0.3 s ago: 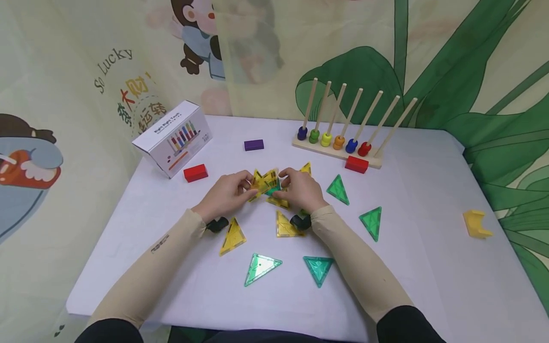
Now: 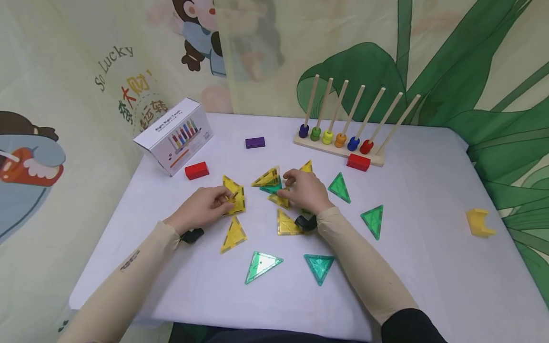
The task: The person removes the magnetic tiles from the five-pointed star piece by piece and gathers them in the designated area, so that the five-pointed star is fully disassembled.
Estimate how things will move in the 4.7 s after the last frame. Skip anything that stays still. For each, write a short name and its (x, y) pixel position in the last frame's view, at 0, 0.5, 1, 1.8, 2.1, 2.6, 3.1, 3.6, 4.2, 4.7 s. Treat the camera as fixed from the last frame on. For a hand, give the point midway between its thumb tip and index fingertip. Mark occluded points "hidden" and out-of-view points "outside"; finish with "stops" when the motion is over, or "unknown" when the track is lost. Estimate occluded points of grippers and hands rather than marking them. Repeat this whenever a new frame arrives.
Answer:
yellow triangular magnetic tile: (237, 203) (192, 219) hidden hidden hidden hidden hidden hidden (195, 223) (195, 223)
yellow triangular magnetic tile: (273, 176) (273, 176) (273, 176) (275, 176) (276, 178) (289, 169) (279, 162) stops
yellow triangular magnetic tile: (265, 179) (265, 179) (268, 178) (269, 177) (270, 179) (262, 181) (263, 181) (259, 179) (252, 162) (253, 160)
left hand: (232, 205) (187, 219) (260, 179) (265, 182) (265, 183) (259, 184) (261, 184) (257, 181) (248, 157) (260, 180)
right hand: (279, 186) (281, 185) (281, 172) (275, 176) (277, 178) (287, 165) (280, 160) (268, 193) (275, 191) (276, 184)

